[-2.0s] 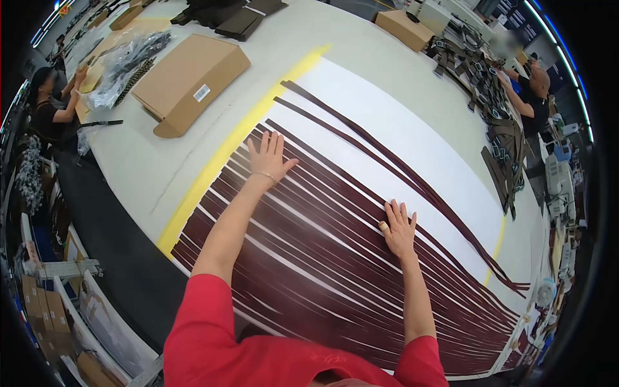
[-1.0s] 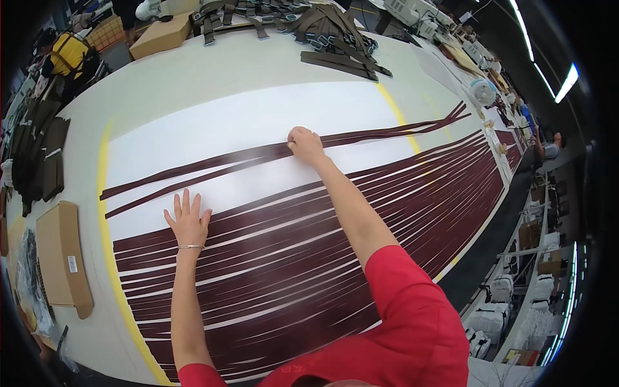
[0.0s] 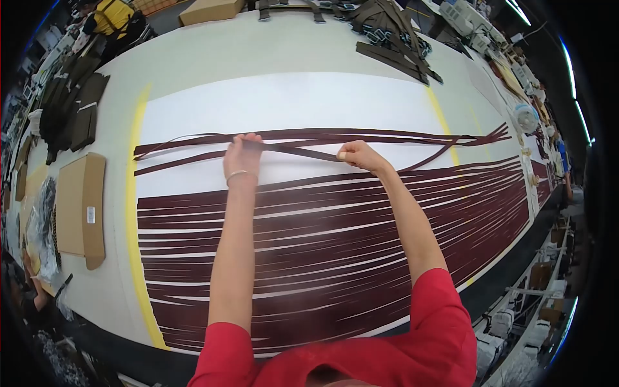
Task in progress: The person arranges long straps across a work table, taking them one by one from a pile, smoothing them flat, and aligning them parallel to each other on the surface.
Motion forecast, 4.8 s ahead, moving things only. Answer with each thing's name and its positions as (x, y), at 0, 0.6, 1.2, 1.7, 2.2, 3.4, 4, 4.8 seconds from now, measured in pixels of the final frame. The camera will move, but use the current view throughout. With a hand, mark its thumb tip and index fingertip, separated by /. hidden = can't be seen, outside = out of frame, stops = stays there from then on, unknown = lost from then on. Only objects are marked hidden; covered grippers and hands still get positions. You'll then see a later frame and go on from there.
long maroon strap: (397, 171) (402, 175) (429, 178) (457, 157) (454, 163) (475, 156) (478, 156) (459, 164)
left hand: (234, 137)/(241, 136) (142, 184)/(135, 189) (362, 189)/(349, 162) (358, 193)/(351, 168) (454, 174)/(449, 152) (460, 178)/(448, 156) unknown
right hand: (339, 156)/(341, 161) (356, 163)/(360, 164) (352, 166)/(356, 163) (451, 157)/(450, 158) (457, 161)/(457, 160) (520, 122)/(520, 121) (512, 145)/(511, 143) (508, 156)/(509, 153)

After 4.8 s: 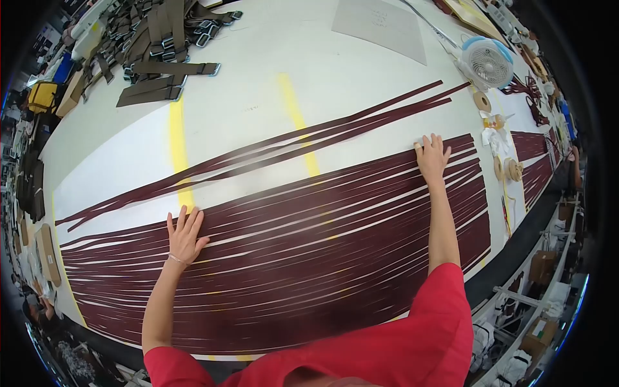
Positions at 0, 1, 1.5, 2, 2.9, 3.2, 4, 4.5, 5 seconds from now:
long maroon strap: (184, 185) (195, 200) (193, 199) (194, 202) (190, 207) (193, 206) (115, 238) (94, 245) (93, 237)
left hand: (208, 236)/(199, 213) (253, 180)/(247, 191) (249, 178)/(248, 188) (204, 198)/(197, 209) (194, 208)/(183, 213) (192, 208)/(183, 209) (53, 234)/(53, 235) (53, 247)/(55, 248) (63, 231)/(65, 230)
right hand: (416, 145)/(423, 137) (358, 149)/(360, 151) (362, 148)/(361, 148) (389, 140)/(392, 138) (395, 146)/(410, 131) (226, 220)/(216, 203) (179, 233)/(187, 208) (177, 230)/(186, 207) (174, 230)/(186, 207)

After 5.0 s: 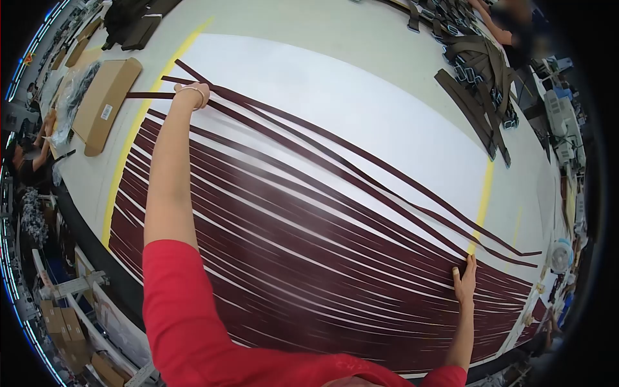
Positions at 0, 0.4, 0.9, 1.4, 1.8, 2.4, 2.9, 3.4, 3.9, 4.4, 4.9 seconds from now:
long maroon strap: (457, 252) (454, 255) (461, 254) (443, 246) stops
long maroon strap: (462, 233) (462, 233) (462, 233) (466, 234) (457, 238) (450, 236) (450, 236) (450, 236) (450, 236) (437, 243) (438, 242)
long maroon strap: (466, 220) (466, 220) (466, 220) (466, 220) (466, 220) (457, 221) (457, 225) (455, 227) (444, 219) stops
left hand: (198, 101)/(200, 101) (205, 101)/(197, 93) (214, 119)/(192, 113) (359, 175)/(363, 167) (356, 172)/(354, 173) (355, 168)/(367, 152) (347, 165)/(360, 159) (341, 175)/(352, 159) (318, 166)/(316, 154) (235, 103)/(218, 101) (229, 101)/(213, 102)
right hand: (456, 268)/(470, 256) (456, 268)/(470, 256) (461, 267)/(468, 257) (432, 217)/(434, 210) (436, 215)/(435, 219) (425, 195)/(425, 190) (423, 211)/(418, 198) (402, 207)/(410, 190) (366, 213)/(382, 183) (365, 214)/(381, 183) (370, 215)/(382, 185)

